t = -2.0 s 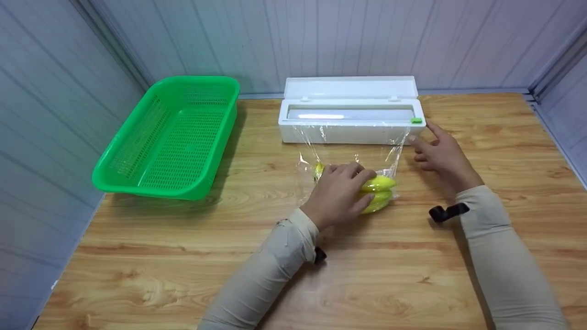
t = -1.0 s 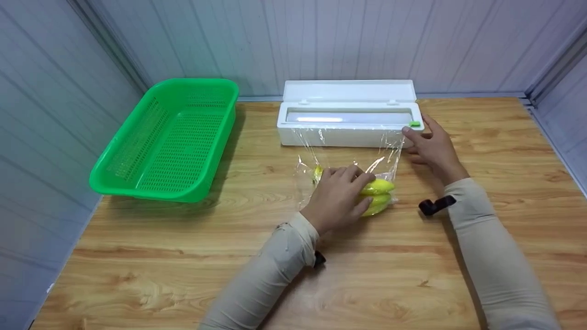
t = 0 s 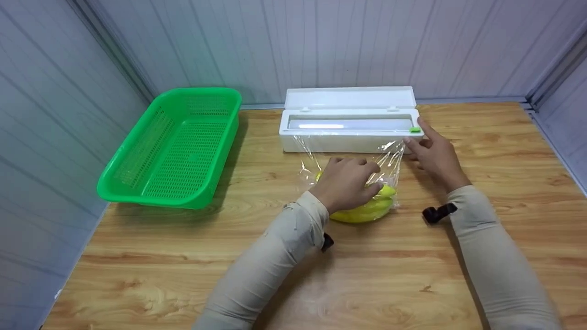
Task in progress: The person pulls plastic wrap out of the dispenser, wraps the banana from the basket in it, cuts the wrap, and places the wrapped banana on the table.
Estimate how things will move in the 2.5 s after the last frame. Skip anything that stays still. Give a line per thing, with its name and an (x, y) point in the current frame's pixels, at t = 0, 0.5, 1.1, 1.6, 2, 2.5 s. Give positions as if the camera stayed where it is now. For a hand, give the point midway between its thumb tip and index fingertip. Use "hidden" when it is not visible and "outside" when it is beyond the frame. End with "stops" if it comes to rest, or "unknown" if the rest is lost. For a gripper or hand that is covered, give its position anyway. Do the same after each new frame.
clear plastic wrap sheet: (352, 167) (365, 173) stops
left hand: (377, 176) (378, 164) (385, 150) (403, 143) (400, 128) (399, 128)

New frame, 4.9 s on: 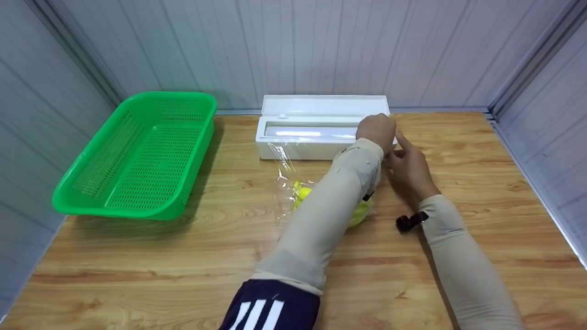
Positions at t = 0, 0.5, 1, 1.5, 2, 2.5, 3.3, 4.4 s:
left hand: (386, 137) (387, 133) (386, 137) (378, 134) (368, 132) (364, 130) (346, 129) (331, 129)

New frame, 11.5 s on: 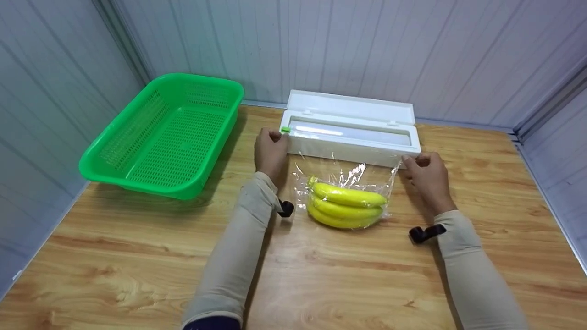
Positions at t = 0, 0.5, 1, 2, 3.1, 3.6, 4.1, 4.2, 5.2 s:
clear plastic wrap sheet: (347, 177) (348, 176) (349, 176) (348, 177) (349, 178) (350, 174) (351, 176) (351, 176) (342, 188)
left hand: (281, 134) (295, 142) (301, 142) (294, 151) (304, 141) (380, 202) (374, 199) (374, 199) (370, 203)
right hand: (408, 155) (405, 160) (405, 160) (417, 163) (410, 161) (409, 160) (410, 161) (410, 162) (379, 195)

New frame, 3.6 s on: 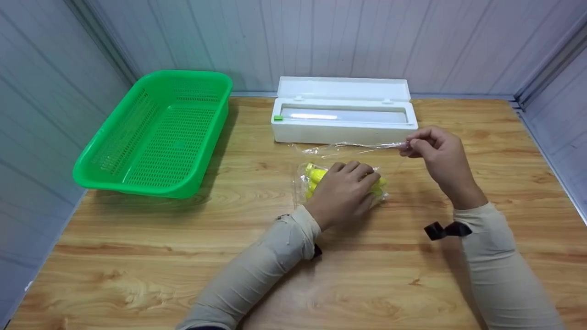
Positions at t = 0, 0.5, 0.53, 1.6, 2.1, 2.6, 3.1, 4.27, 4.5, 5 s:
clear plastic wrap sheet: (346, 158) (347, 160) (347, 160) (338, 173) (337, 171) (340, 172) (340, 173) (343, 175) (343, 177) (347, 178)
left hand: (378, 184) (372, 181) (372, 181) (369, 186) (370, 189) (365, 182) (363, 183) (331, 148) (335, 150) (333, 154)
right hand: (405, 138) (406, 139) (406, 140) (376, 177) (368, 187) (379, 174) (365, 180) (358, 185) (359, 185) (367, 182)

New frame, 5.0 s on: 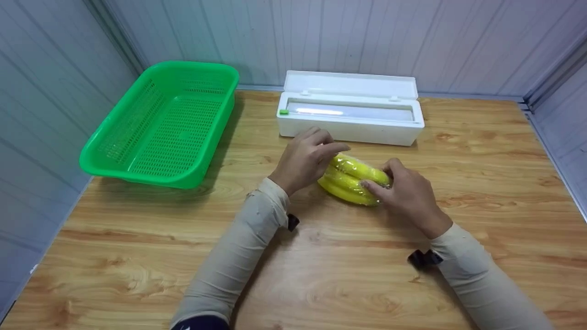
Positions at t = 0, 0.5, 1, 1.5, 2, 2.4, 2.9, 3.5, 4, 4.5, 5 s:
left hand: (338, 149) (337, 166) (350, 170) (350, 169) (342, 171) (336, 172) (338, 168) (333, 163) (322, 143) (321, 154) (316, 158)
right hand: (371, 178) (373, 176) (375, 176) (373, 173) (367, 173) (368, 174) (367, 174) (359, 166) stops

